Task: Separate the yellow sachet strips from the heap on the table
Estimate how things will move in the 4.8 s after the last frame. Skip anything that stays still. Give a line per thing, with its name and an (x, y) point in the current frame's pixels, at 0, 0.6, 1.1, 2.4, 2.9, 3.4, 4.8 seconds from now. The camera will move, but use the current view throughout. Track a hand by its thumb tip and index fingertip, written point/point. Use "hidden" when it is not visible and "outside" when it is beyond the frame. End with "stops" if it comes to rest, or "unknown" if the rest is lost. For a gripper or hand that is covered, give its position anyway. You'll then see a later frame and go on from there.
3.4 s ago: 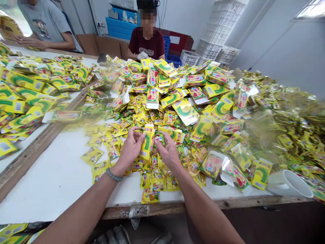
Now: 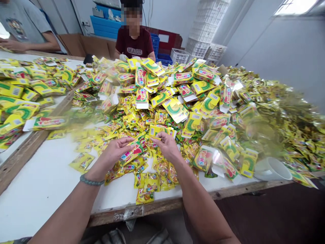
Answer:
yellow watermelon-print carton: (133, 151) (134, 158) (136, 157) hidden hidden hidden hidden
yellow watermelon-print carton: (162, 131) (162, 131) (162, 131) (149, 138) (132, 138) (134, 151) (134, 156)
left hand: (138, 146)/(137, 141) (143, 151)/(143, 146) (145, 149)/(144, 145) unknown
right hand: (152, 138)/(157, 141) (146, 144)/(147, 144) (147, 145)/(149, 136) (155, 135)/(160, 131) (156, 143)/(155, 136) (157, 133)/(157, 133) (150, 143)/(149, 141)

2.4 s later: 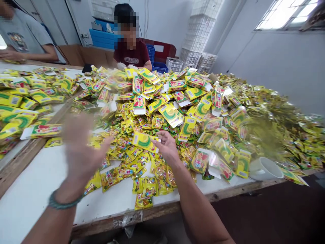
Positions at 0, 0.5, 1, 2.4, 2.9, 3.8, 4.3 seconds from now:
yellow watermelon-print carton: (146, 142) (128, 143) (133, 154) (132, 160) (133, 164) (132, 157) (132, 164)
right hand: (151, 139)/(156, 135) (153, 147)/(152, 140) (154, 137)/(154, 137) (147, 147)/(146, 145) (145, 151)/(143, 151) (155, 149)/(158, 149) (146, 150)/(147, 150)

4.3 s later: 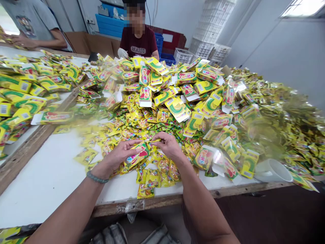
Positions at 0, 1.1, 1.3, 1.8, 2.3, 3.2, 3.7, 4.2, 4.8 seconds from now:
yellow-green sachet strip: hidden hidden hidden hidden hidden (150, 139) (150, 139) (158, 137) hidden
left hand: (144, 150)/(145, 141) (144, 147)/(144, 138) (145, 150)/(144, 140) (147, 152)/(148, 145) (94, 116)/(72, 101) (150, 137)/(148, 136) (151, 140)/(150, 135) (137, 122)/(135, 120) (143, 102)/(150, 97)
right hand: (151, 143)/(151, 142) (149, 141)/(149, 138) (150, 143)/(147, 144) (146, 148)/(142, 137) (166, 141)/(166, 134) (151, 135)/(151, 135) (149, 137)/(151, 135) (151, 137)/(152, 135) (153, 136)/(152, 135)

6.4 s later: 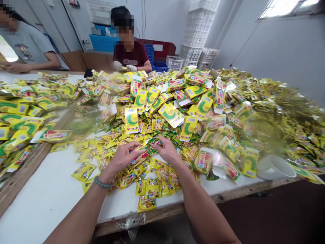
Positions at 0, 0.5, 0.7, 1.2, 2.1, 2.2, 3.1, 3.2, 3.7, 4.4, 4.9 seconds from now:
yellow watermelon-print carton: (132, 120) (132, 120) (132, 120) (132, 120) (132, 120) (132, 120) (132, 120) (132, 120) (132, 120) (132, 120) (122, 126)
right hand: (151, 143)/(150, 142) (152, 140)/(151, 140) (148, 145)/(148, 143) (144, 147)/(146, 145) (153, 154)/(152, 151) (149, 150)/(151, 151) (149, 143)/(153, 137) (145, 146)/(149, 138) (144, 149)/(146, 145) (147, 142)/(150, 142) (148, 144)/(150, 143)

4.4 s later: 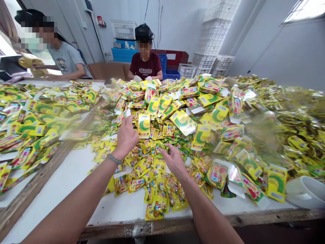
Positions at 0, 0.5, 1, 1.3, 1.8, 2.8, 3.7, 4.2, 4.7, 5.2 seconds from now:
yellow watermelon-print carton: (144, 125) (135, 130) (147, 157) (147, 164) (146, 166) (148, 165) (149, 157) hidden hidden hidden
left hand: (138, 131)/(139, 120) (138, 132)/(143, 127) (148, 153)/(149, 154) (149, 157)/(152, 158) (153, 159)/(153, 159) (155, 158)/(152, 154) unknown
right hand: (159, 148)/(160, 148) (159, 149)/(160, 149) (165, 147)/(165, 147) (162, 150)/(162, 149) (158, 151)/(160, 150) (157, 153)/(160, 151) (152, 157)/(153, 144) (162, 149)/(163, 143) (161, 151)/(161, 146) (161, 152)/(158, 149)

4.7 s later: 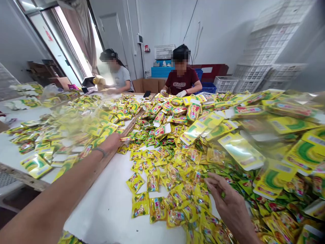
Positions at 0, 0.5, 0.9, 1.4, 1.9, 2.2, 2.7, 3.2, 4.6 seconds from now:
yellow sachet strip: hidden hidden (150, 150) (201, 171) (198, 174) (200, 173) (200, 176) (205, 175) hidden
right hand: (210, 183)/(208, 175) (210, 184)/(206, 180) (209, 183)/(205, 180) (207, 180)/(208, 172) (200, 180)/(201, 176) (203, 180)/(201, 183) (212, 176)/(212, 179) unknown

